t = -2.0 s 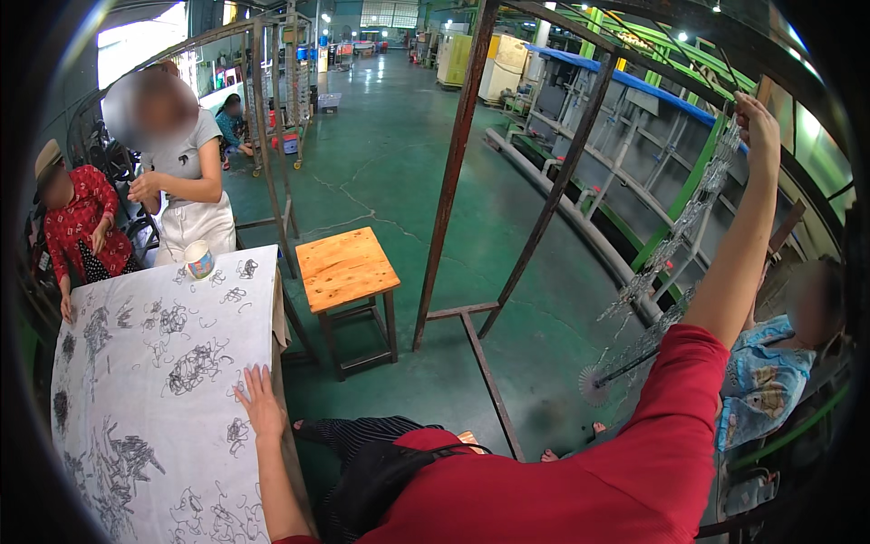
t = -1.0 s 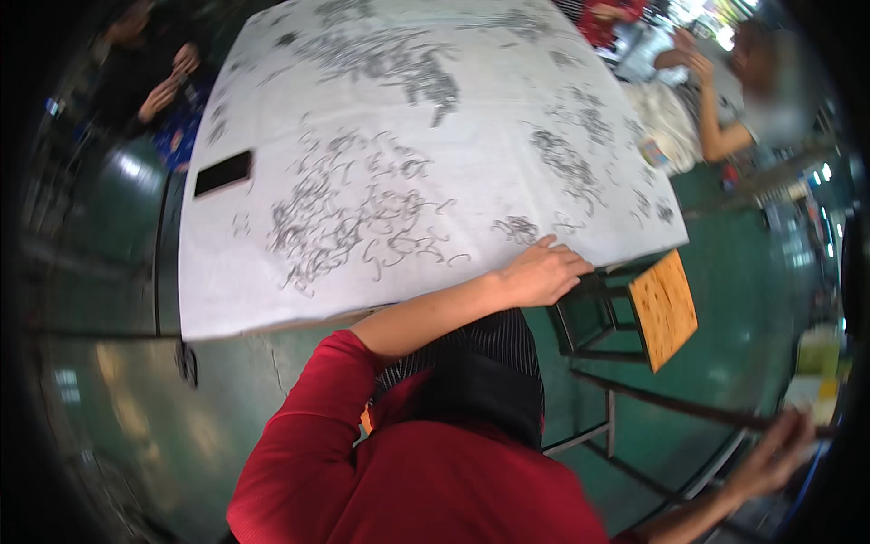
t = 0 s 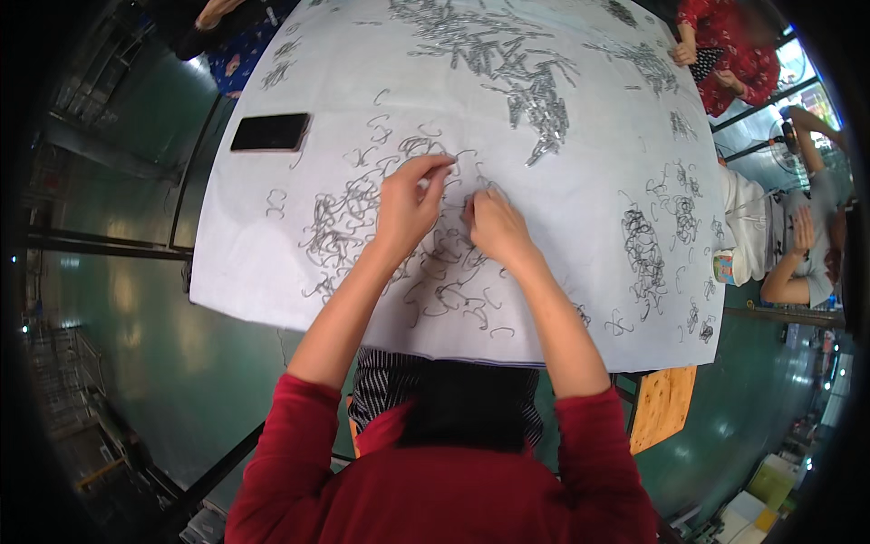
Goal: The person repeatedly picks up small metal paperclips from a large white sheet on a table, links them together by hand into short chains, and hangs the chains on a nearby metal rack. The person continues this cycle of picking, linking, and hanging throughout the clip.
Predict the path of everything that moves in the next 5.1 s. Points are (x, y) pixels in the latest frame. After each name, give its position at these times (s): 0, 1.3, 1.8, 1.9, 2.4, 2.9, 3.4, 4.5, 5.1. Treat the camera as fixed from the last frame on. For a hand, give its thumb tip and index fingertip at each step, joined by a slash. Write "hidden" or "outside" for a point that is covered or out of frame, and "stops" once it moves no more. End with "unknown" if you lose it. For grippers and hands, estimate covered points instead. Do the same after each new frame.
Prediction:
short chain of metal clips and wire hooks: hidden (490, 261) (605, 264) (616, 264) (610, 262) (585, 261) (597, 267) (539, 282) (502, 270)
flat silver slotted clip: hidden hidden hidden hidden hidden hidden hidden (528, 148) (509, 243)
left hand: (440, 178)/(449, 166) (469, 269)/(465, 262) (539, 182)/(536, 177) (540, 147)/(537, 141) (540, 184)/(535, 171) (564, 266)/(566, 257) (577, 272)/(581, 265) (520, 166)/(513, 154) (493, 266)/(489, 253)
right hand: (472, 212)/(476, 210) (497, 247)/(505, 235) (609, 270)/(628, 271) (620, 270)/(639, 274) (611, 265)/(627, 265) (598, 261)/(617, 262) (609, 270)/(628, 276) (546, 285)/(566, 293) (504, 284)/(521, 289)

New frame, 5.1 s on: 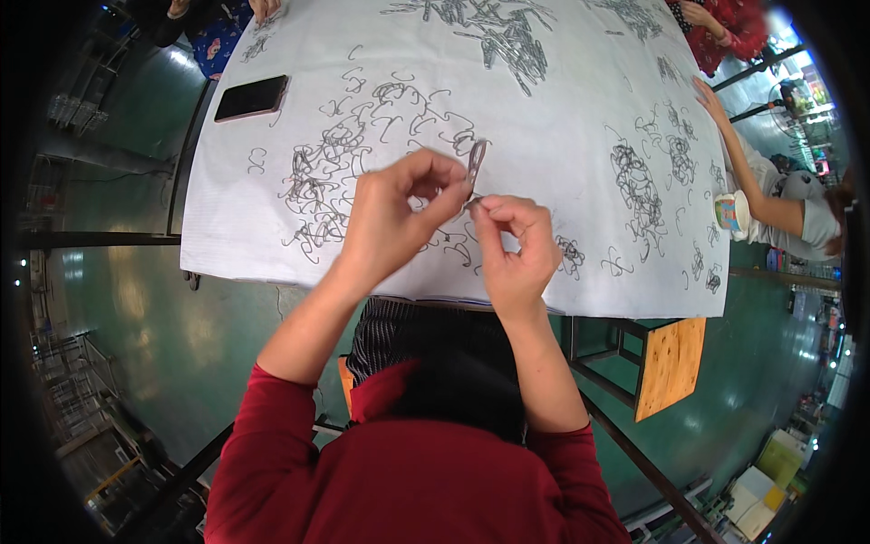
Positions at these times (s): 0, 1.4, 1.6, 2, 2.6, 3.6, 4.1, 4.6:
short chain of metal clips and wire hooks: (472, 190) (254, 198) (251, 192) (292, 175) (400, 175) (610, 165) (470, 112) (314, 89)
flat silver slotted clip: (476, 160) (243, 199) (242, 191) (289, 171) hidden hidden hidden hidden
flat silver slotted clip: hidden hidden hidden hidden hidden hidden (480, 14) (310, 8)
left hand: (461, 185)/(456, 173) (260, 207)/(247, 201) (260, 200)/(246, 194) (298, 186)/(286, 184) (392, 188)/(383, 177) (476, 64)/(468, 57) (479, 46)/(471, 49) (308, 52)/(304, 42)
right hand: (476, 207)/(494, 208) (421, 122)/(421, 109) (377, 114)/(378, 112) (401, 120)/(399, 120) (425, 151)/(426, 149) (620, 173)/(633, 167) (491, 99)/(502, 96) (399, 84)/(403, 77)

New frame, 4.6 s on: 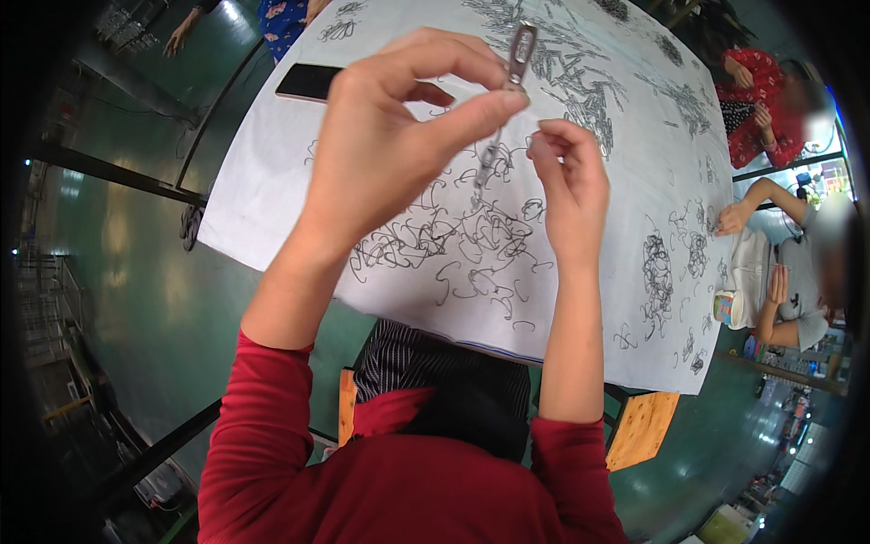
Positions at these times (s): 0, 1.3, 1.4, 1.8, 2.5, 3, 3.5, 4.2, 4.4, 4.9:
short chain of metal clips and wire hooks: (492, 147) (647, 181) (677, 206) (689, 374) (550, 426) (543, 422) (525, 417) (524, 410) (523, 407) (543, 418)
flat silver slotted clip: (519, 60) (676, 161) (708, 193) (721, 389) hidden hidden hidden hidden hidden hidden
flat silver slotted clip: hidden hidden hidden (565, 129) (589, 404) (558, 419) (530, 418) (529, 410) (526, 407) (544, 420)
curved wire hook: hidden hidden hidden hidden hidden hidden hidden (545, 278) (556, 414) (552, 437)
left hand: (501, 105)/(495, 89) (610, 129)/(610, 104) (573, 97)/(572, 82) (554, 130)/(549, 123) (561, 417)/(564, 407) (532, 429)/(540, 419) (509, 418)/(519, 411) (508, 411)/(516, 403) (508, 407)/(515, 403) (529, 378)/(546, 366)
right hand: (522, 148)/(525, 141) (727, 159)/(753, 147) (763, 205)/(790, 189) (766, 413)/(793, 415) (545, 436)/(572, 442) (525, 424)/(547, 429) (520, 258)/(521, 255) (549, 290)/(559, 282) (563, 407)/(591, 392) (555, 443)/(585, 453)

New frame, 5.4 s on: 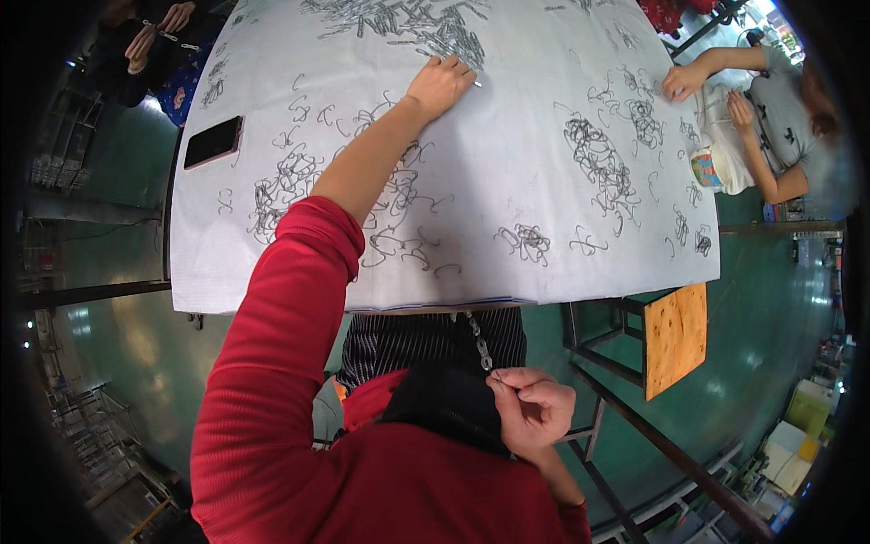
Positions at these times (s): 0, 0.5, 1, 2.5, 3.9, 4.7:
short chain of metal clips and wire hooks: (480, 343) (476, 332) (472, 333) (478, 343) (460, 330) (467, 336)
flat silver slotted clip: (474, 83) (495, 281) (474, 332) (478, 343) (460, 330) hidden
curved wire hook: (492, 375) (483, 339) hidden hidden hidden hidden
left hand: (455, 85)/(465, 78) (486, 290)/(488, 280) (460, 346)/(461, 336) (470, 351)/(470, 338) (467, 149)/(468, 145) (467, 208)/(469, 202)
right hand: (491, 383)/(522, 390) (485, 346)/(508, 349) (486, 312)/(500, 303) (488, 351)/(521, 355) (463, 340)/(488, 348) (473, 343)/(491, 353)

